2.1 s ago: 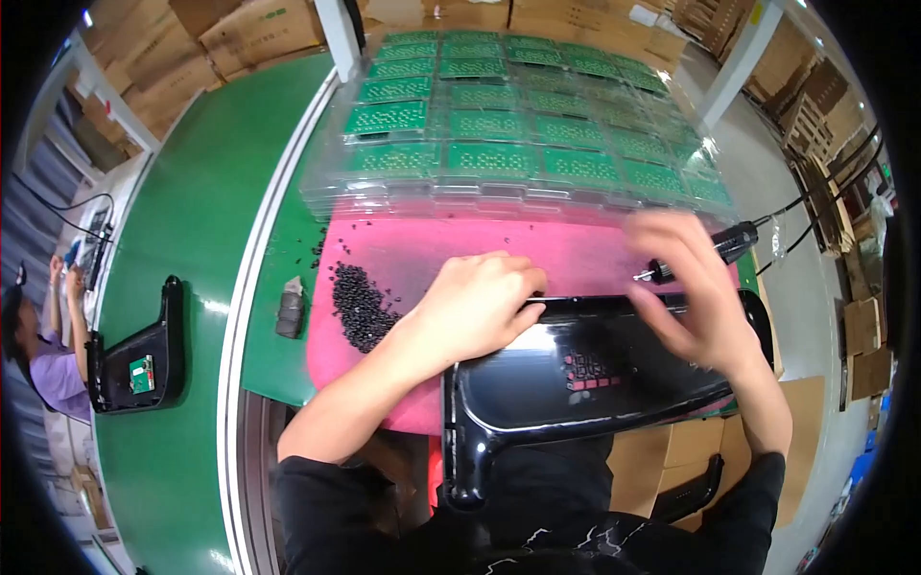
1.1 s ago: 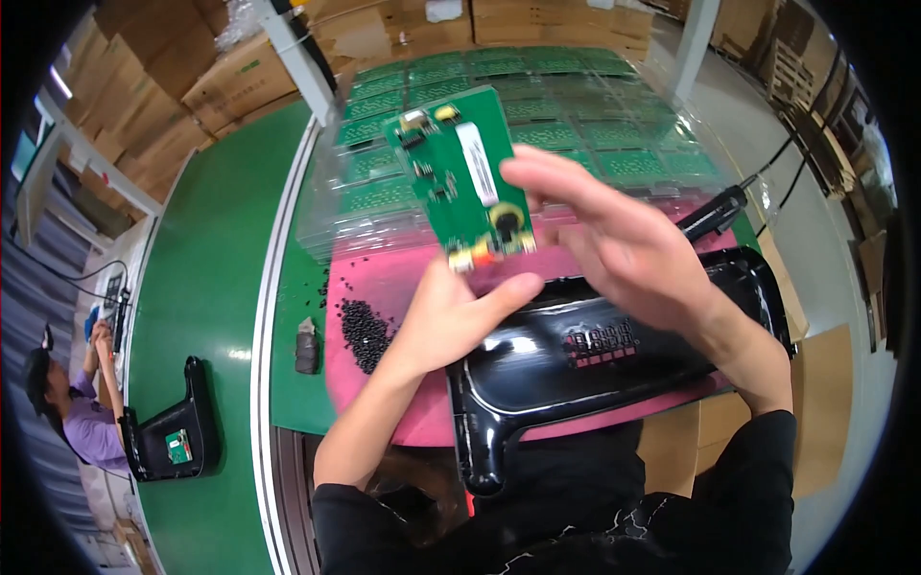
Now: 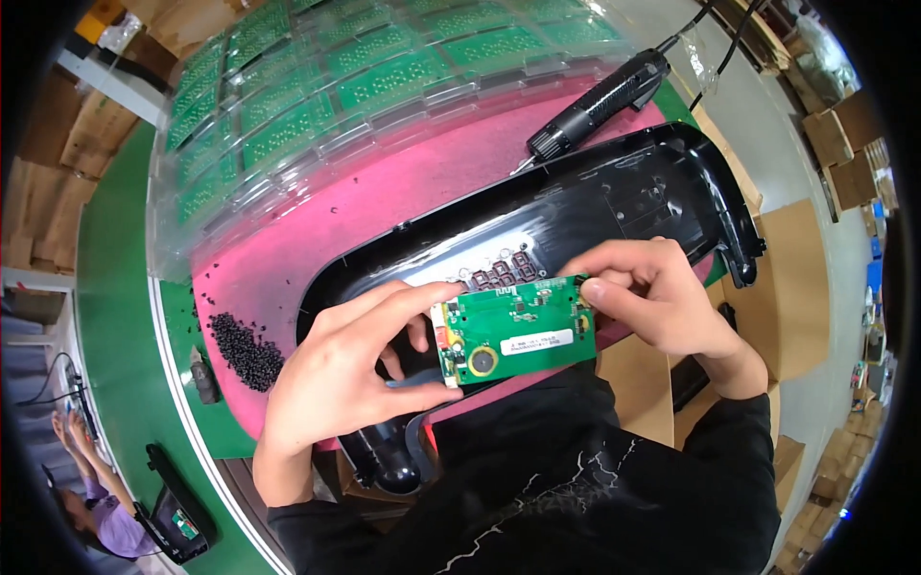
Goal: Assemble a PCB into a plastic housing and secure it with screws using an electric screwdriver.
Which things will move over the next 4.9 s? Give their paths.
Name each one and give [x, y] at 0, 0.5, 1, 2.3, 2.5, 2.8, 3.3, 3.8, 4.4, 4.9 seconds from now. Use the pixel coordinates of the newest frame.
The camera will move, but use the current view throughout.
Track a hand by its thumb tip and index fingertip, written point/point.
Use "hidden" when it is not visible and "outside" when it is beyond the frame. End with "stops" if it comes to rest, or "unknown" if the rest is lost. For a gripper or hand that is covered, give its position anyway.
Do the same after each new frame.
green circuit board: [518, 331] [495, 281] stops
black electric screwdriver: [597, 108] [597, 108] [597, 108] [606, 99] [587, 68] [602, 55] [663, 133] [695, 239] [688, 266] [693, 284]
left hand: [451, 392]/[459, 287] [440, 348]/[434, 264] [442, 351]/[430, 267] [281, 375]/[278, 353] [270, 365]/[277, 351] [272, 369]/[274, 346] [391, 282]/[394, 262] [453, 304]/[446, 267] [464, 314]/[463, 264] [415, 286]/[413, 271]
right hand: [587, 304]/[570, 278] [563, 296]/[539, 222] unknown

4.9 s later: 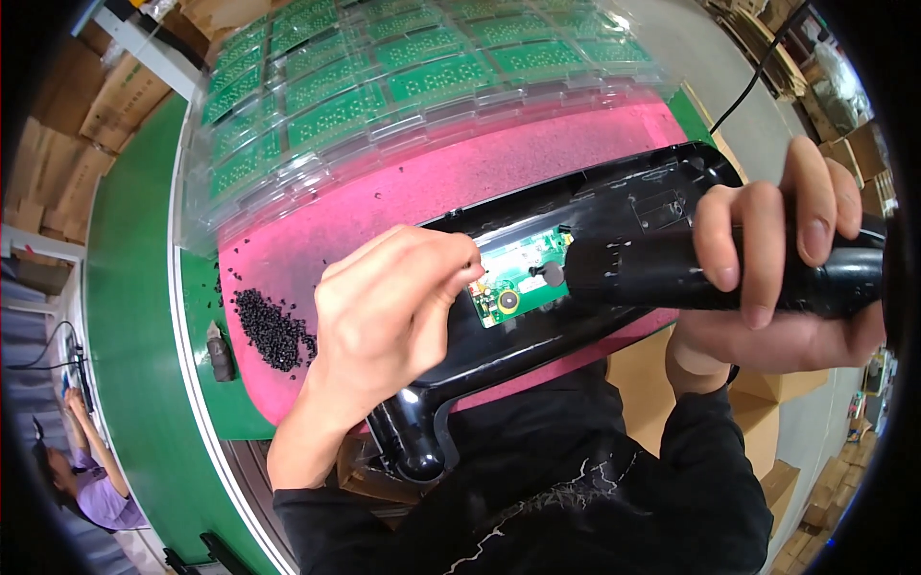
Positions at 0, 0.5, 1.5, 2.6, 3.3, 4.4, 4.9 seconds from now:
black electric screwdriver: [719, 269] [715, 291] [717, 178] [691, 143] [695, 268] [638, 183] [608, 181]
left hand: [460, 271]/[465, 254] [493, 298]/[492, 284] [467, 272]/[447, 274] [483, 312]/[468, 310] [510, 316]/[494, 291] [457, 256]/[459, 238] [428, 284]/[451, 243]
right hand: [864, 336]/[837, 219] [864, 357]/[852, 249] [786, 185]/[676, 127] [701, 148]/[602, 117] [848, 370]/[797, 230] [684, 234]/[548, 157] [631, 267]/[512, 183]

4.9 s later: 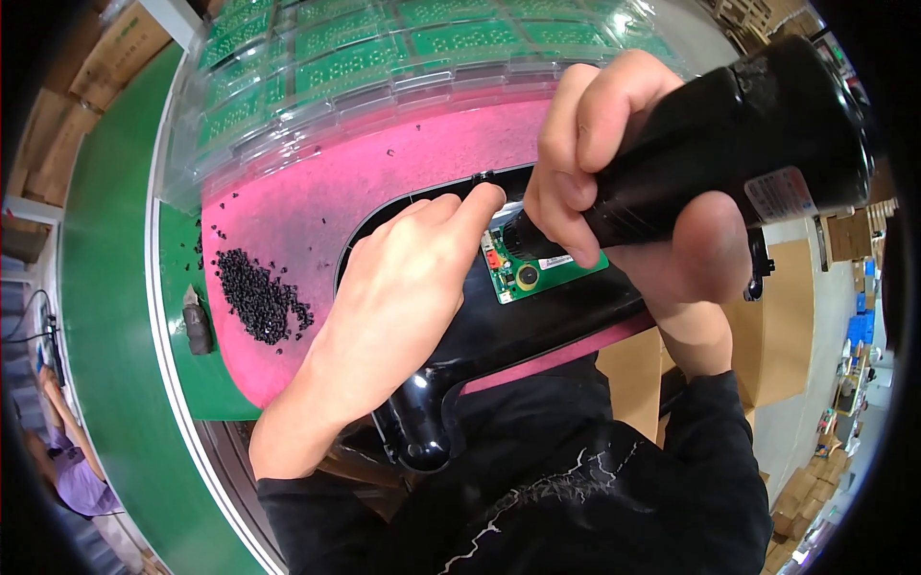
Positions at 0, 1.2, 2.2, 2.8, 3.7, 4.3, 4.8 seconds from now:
black electric screwdriver: [691, 158] [722, 283] [710, 253] [732, 279] [752, 209] [739, 272] [767, 248]
left hand: [446, 252]/[478, 208] [518, 272]/[540, 227] [505, 235]/[496, 228] [517, 284]/[516, 265] [499, 311]/[522, 224] [535, 305]/[531, 284] [528, 311]/[539, 221]
right hand: [758, 239]/[594, 142] [834, 418]/[839, 286] [728, 378]/[611, 247] [869, 375]/[822, 241] [809, 223]/[713, 161] [872, 327]/[824, 234] [860, 307]/[787, 192]

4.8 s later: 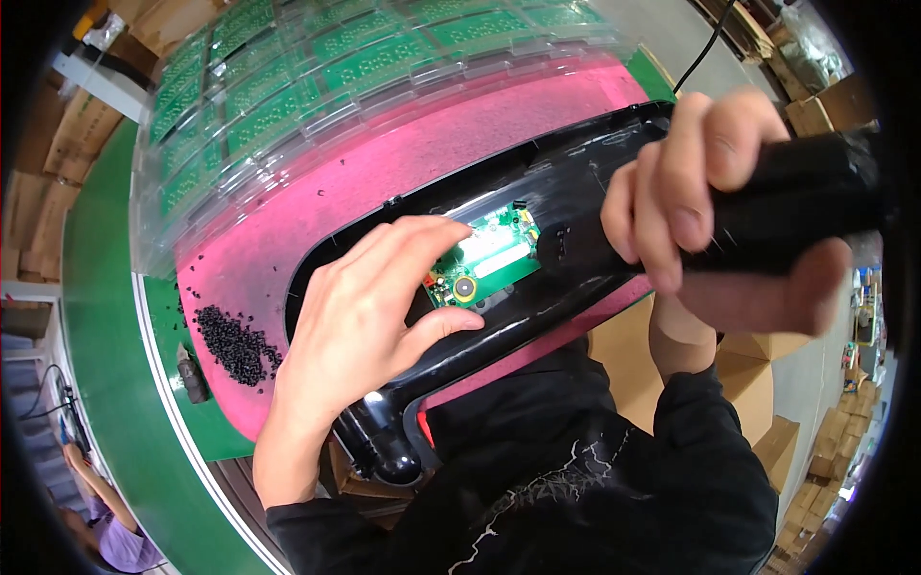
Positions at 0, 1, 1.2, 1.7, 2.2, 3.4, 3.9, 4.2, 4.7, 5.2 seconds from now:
black plastic housing: [525, 287] [544, 273] [539, 253] outside [100, 429] [156, 528] stops
green circuit board: [484, 259] [484, 259] [482, 267] [145, 303] hidden [163, 534] stops
black electric screwdriver: [719, 213] [621, 90] [592, 82] stops
black plastic housing: hidden hidden hidden [684, 354] [679, 345] [697, 338] [729, 178] [544, 294] [514, 268] [527, 249]
green circuit board: hidden hidden hidden hidden hidden outside outside outside outside [227, 16]
left hand: [471, 323]/[461, 233] [364, 235]/[353, 215] [358, 245]/[337, 239] [103, 404]/[82, 392] [93, 486]/[84, 464] [93, 379]/[88, 362] [347, 156]/[346, 114] [446, 282]/[446, 234] [390, 233]/[387, 215] [383, 209]/[357, 167]
right hand: [845, 276]/[715, 143] [690, 51]/[673, 57] [765, 116]/[749, 98] [714, 295]/[729, 303] [623, 366]/[624, 375] [683, 334]/[685, 340] [765, 324]/[768, 320] [731, 276]/[741, 266] [271, 53]/[266, 31] [245, 42]/outside

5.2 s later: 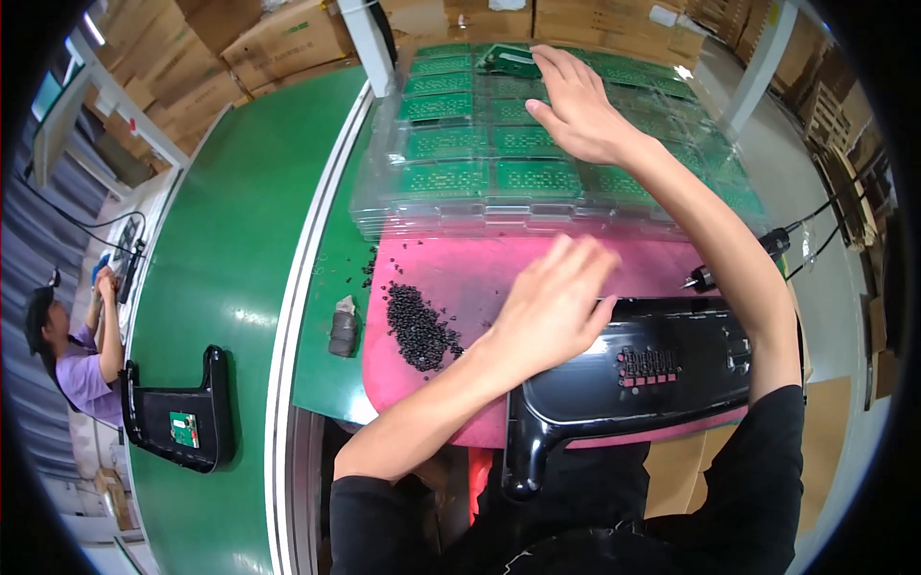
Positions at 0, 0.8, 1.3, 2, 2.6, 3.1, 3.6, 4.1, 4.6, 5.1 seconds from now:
black electric screwdriver: [737, 262] [737, 262] [737, 262] [737, 262] [737, 262] [737, 262] [744, 235] [784, 285] [799, 349] [792, 355]
green circuit board: [511, 60] [645, 429] [659, 406] [643, 357] [646, 358] stops
left hand: [603, 295]/[603, 258] [602, 432]/[650, 405] [594, 428]/[636, 366] [583, 396]/[606, 334] [595, 394]/[613, 335] [433, 355]/[443, 324] [444, 321]/[451, 308] [651, 322]/[667, 308] [652, 346]/[655, 341] [647, 358]/[650, 344]
right hand: [535, 101]/[540, 55] [696, 415]/[702, 398] [697, 408]/[695, 380] [672, 388]/[677, 333] [677, 389]/[683, 329] [785, 277]/[794, 239] [779, 189]/[791, 188] [839, 246]/[800, 226] [876, 357]/[849, 302] [869, 385]/[852, 330]

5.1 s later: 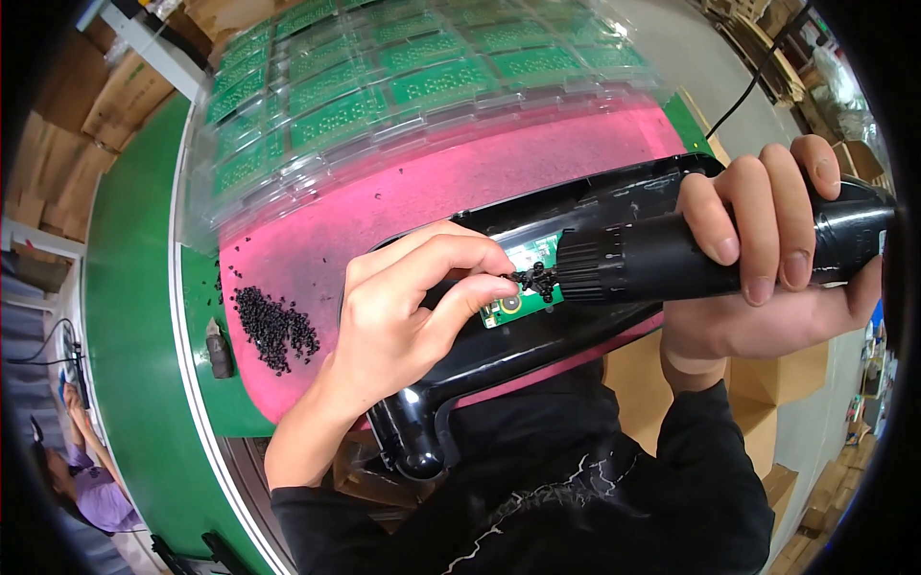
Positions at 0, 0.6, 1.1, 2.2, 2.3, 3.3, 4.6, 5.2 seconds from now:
black electric screwdriver: [712, 247] [745, 219] hidden [687, 282] [691, 289] [691, 300] [639, 232] [612, 199]
pinch of small black screws: [535, 279] [568, 269] hidden hidden hidden hidden hidden hidden
left hand: [502, 282]/[497, 264] [489, 281]/[480, 262] [464, 271]/[468, 253] [484, 256]/[501, 266] [477, 248]/[501, 266] [501, 268]/[511, 254] [470, 265]/[462, 256] [468, 277]/[456, 267]
right hand: [878, 272]/[828, 180] [865, 283]/[780, 164] unknown

